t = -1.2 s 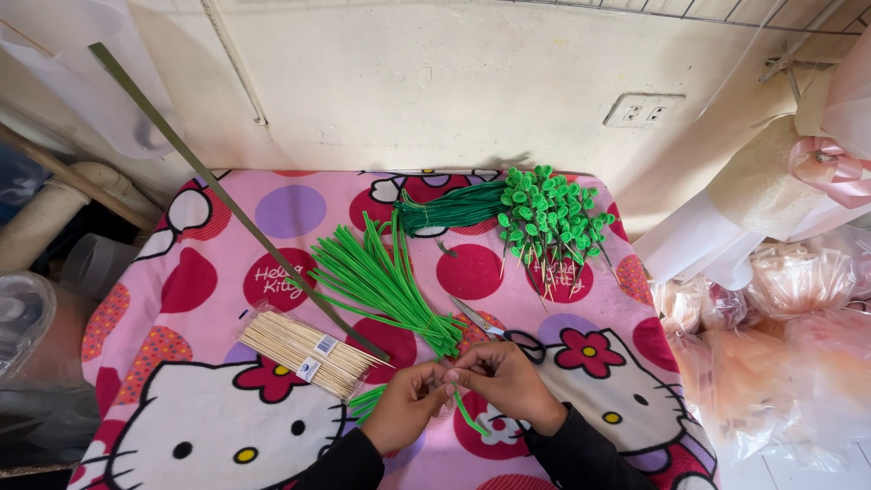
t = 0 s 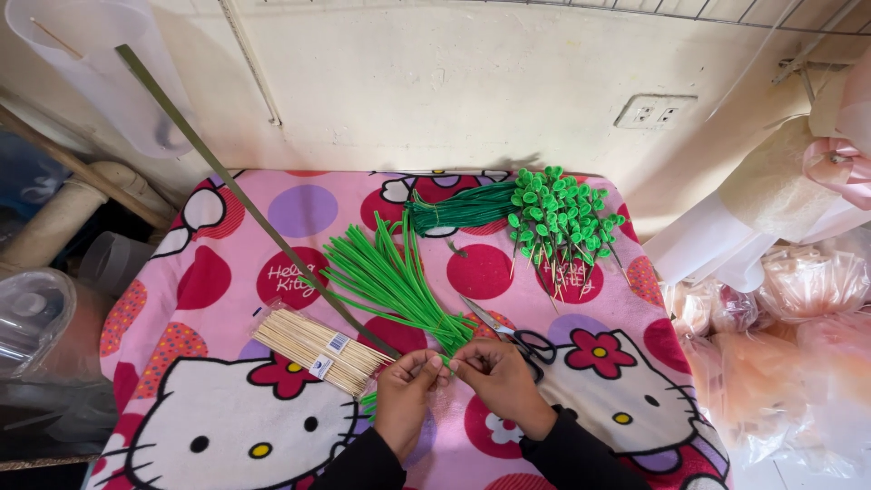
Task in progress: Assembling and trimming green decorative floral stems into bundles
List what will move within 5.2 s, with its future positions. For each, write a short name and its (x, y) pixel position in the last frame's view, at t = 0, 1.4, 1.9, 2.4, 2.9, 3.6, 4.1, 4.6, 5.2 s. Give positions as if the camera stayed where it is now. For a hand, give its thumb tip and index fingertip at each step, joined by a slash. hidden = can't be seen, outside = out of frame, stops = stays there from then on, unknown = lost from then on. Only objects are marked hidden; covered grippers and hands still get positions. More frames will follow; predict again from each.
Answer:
light green pipe cleaner stem: (446, 362) (450, 368) (451, 364) (456, 378) (456, 373) (446, 372) (449, 373) (449, 369) (462, 391)
left hand: (440, 360)/(442, 358) (445, 370)/(443, 375) (441, 365)/(439, 359) (448, 377)/(430, 394) (451, 374)/(451, 380) (442, 369)/(443, 371) (443, 381)/(445, 380) (445, 374)/(447, 372) (454, 380)/(454, 383)
right hand: (450, 363)/(454, 373) (459, 361)/(459, 367) (456, 364)/(456, 371) (460, 379)/(462, 383) (464, 376)/(462, 377) (456, 371)/(457, 371) (457, 368)/(456, 374) (454, 375)/(445, 361) (463, 377)/(465, 392)

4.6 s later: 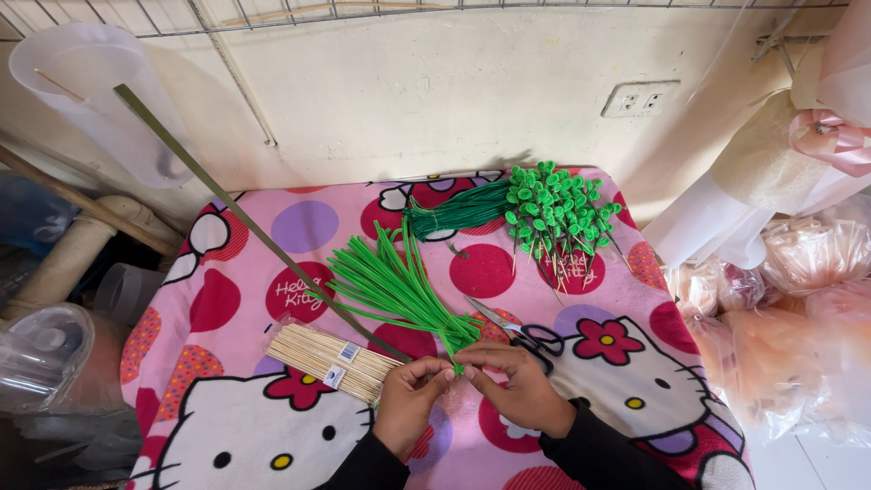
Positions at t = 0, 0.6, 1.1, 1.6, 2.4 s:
light green pipe cleaner stem: (457, 367) (472, 387) (461, 378) (466, 375) (466, 382)
left hand: (455, 372)/(457, 371) (463, 377)/(463, 380) (454, 372)/(455, 380) (465, 379)/(462, 375) (468, 389)/(463, 394)
right hand: (463, 372)/(453, 360) (472, 374)/(476, 389) (465, 376)/(460, 372) (468, 381)/(468, 382) (466, 386)/(471, 394)

